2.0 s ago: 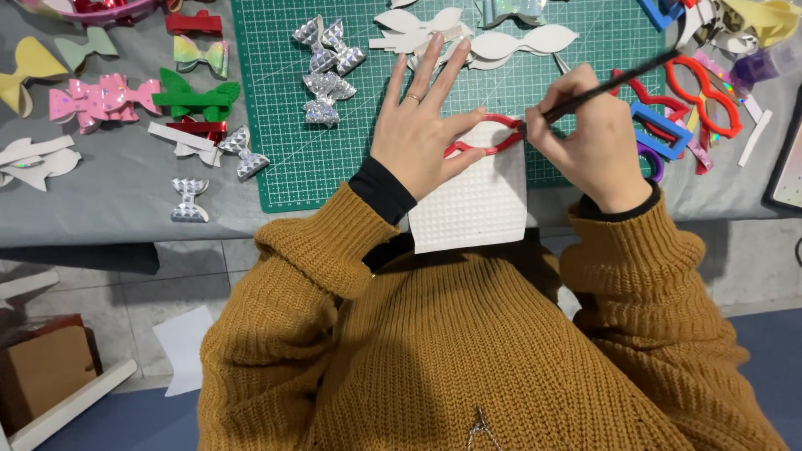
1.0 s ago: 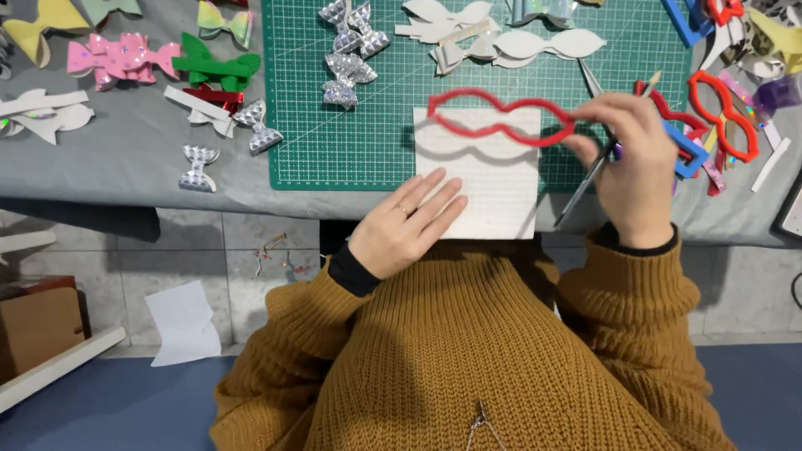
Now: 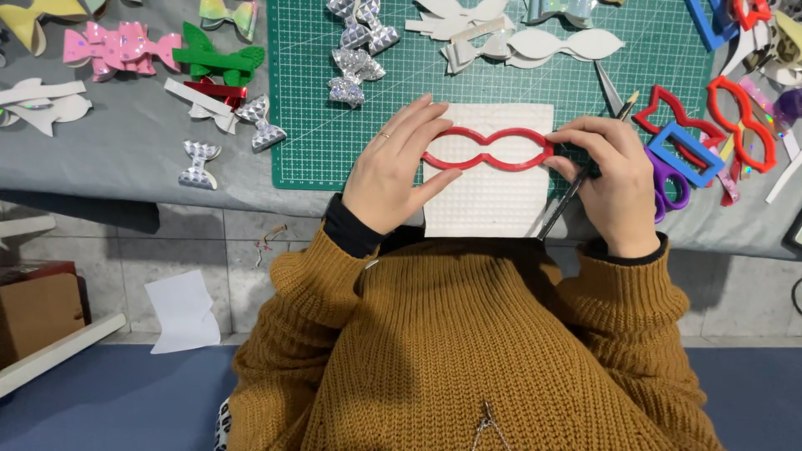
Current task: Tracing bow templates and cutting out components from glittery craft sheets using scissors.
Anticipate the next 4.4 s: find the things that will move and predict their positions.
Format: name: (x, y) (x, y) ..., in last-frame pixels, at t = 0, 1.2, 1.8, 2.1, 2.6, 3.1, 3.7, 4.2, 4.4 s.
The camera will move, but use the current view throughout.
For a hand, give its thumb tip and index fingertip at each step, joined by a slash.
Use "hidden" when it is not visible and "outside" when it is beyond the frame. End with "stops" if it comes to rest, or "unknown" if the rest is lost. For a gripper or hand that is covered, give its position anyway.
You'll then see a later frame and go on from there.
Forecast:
black pencil: (588, 167) (588, 168) (675, 160) (536, 135) (526, 157) (530, 134) (586, 91) (592, 109) (541, 136)
left hand: (459, 175)/(446, 121) (457, 172)/(446, 128) (455, 168)/(446, 135) (442, 171)/(445, 139) (443, 173)/(445, 138) (443, 173)/(445, 140) (455, 170)/(445, 138) (452, 170)/(444, 139) (445, 171)/(444, 139)
right hand: (543, 162)/(559, 141) (546, 165)/(557, 138) (592, 122)/(579, 125) (460, 144)/(485, 134) (448, 144)/(475, 140) (454, 142)/(480, 138) (506, 129)/(532, 120) (506, 128)/(533, 120) (468, 141)/(494, 135)

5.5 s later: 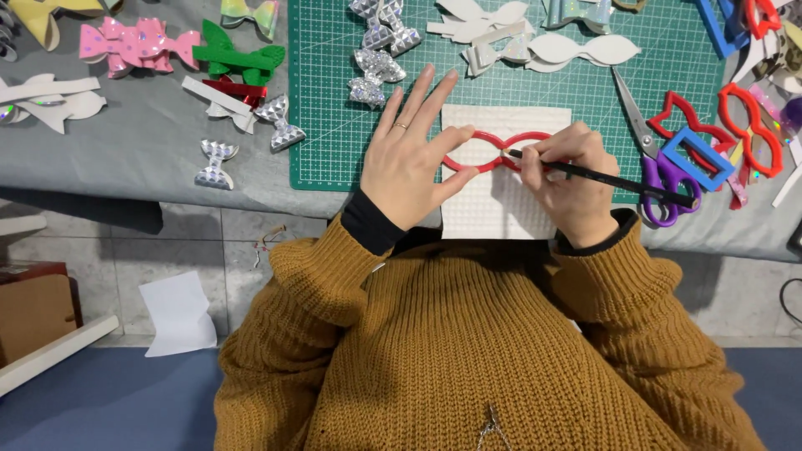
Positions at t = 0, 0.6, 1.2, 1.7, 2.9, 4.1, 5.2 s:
black pencil: (599, 177) (643, 157) (653, 165) (588, 181) (618, 140) (631, 146) (723, 224)
left hand: (473, 173)/(464, 139) (475, 171)/(468, 142) (477, 170)/(468, 143) (480, 169)/(472, 137) (518, 175)/(542, 136) (519, 174)/(540, 138) (521, 170)/(525, 112)
right hand: (522, 148)/(551, 152) (565, 134)/(595, 142) (583, 146)/(613, 150) (550, 172)/(562, 138) (542, 146)/(571, 138) (550, 147)/(581, 142) (684, 198)/(713, 198)

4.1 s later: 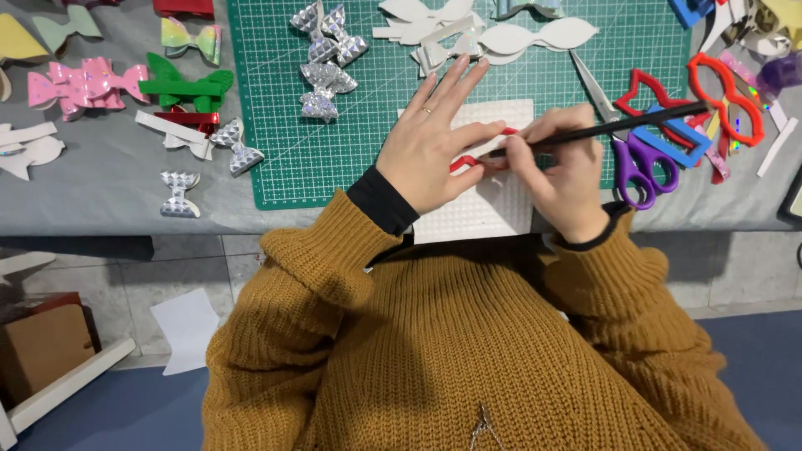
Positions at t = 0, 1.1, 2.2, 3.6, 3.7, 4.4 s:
red double-loop bow template: (467, 155) (461, 140) (336, 255) (372, 302) (372, 310) (498, 228)
black pencil: (594, 130) (693, 214) outside (465, 398) (465, 377) (614, 324)
left hand: (483, 171)/(499, 132) (483, 168)/(479, 106) (354, 271)/(325, 224) (384, 292)/(377, 280) (387, 294)/(382, 282) (371, 269)/(374, 255)
right hand: (511, 140)/(541, 132) (653, 182)/(686, 179) (469, 428)/(465, 389) (453, 328)/(445, 312) (449, 316)/(431, 295) (592, 224)/(581, 214)

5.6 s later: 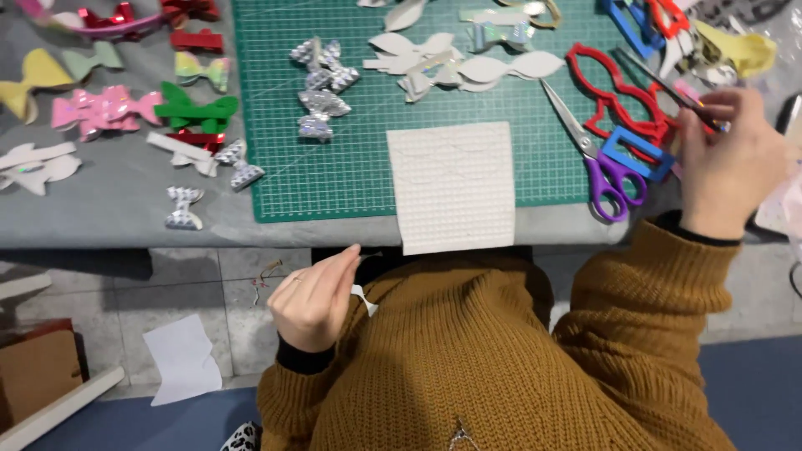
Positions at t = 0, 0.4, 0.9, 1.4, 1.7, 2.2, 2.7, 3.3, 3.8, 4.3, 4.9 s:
black pencil: (669, 90) (643, 79) (643, 79) (643, 79) (643, 79) (643, 79) (643, 79) (643, 79) (643, 79) hidden hidden
white textured craft sheet: (452, 188) (452, 188) (452, 188) (452, 188) (452, 188) (451, 156) (425, 182) (432, 191) (421, 178) (416, 169) (418, 170)
purple-handled scissors: (589, 150) (589, 150) (589, 150) (576, 143) (580, 140) (600, 162) (554, 189) (539, 197) (503, 308) (454, 281) (449, 272)
left hand: (349, 257)/(349, 246) (357, 259)/(346, 261) (357, 266)/(340, 283) (385, 280)/(345, 283) (409, 207)/(387, 163) (410, 153)/(408, 83) (415, 237)/(414, 193) (425, 251)/(435, 246) (417, 242)/(428, 234) (424, 240)/(429, 232) (425, 243)/(428, 237)
right hand: (688, 124)/(715, 109) (640, 148)/(656, 140) (609, 184)/(624, 158) (601, 185)/(618, 146) (603, 183)/(621, 145) (627, 190)/(625, 164) (525, 221)/(540, 202) (503, 222)/(517, 206) (506, 352)/(508, 314) (460, 330)/(459, 297) (452, 322)/(450, 282)

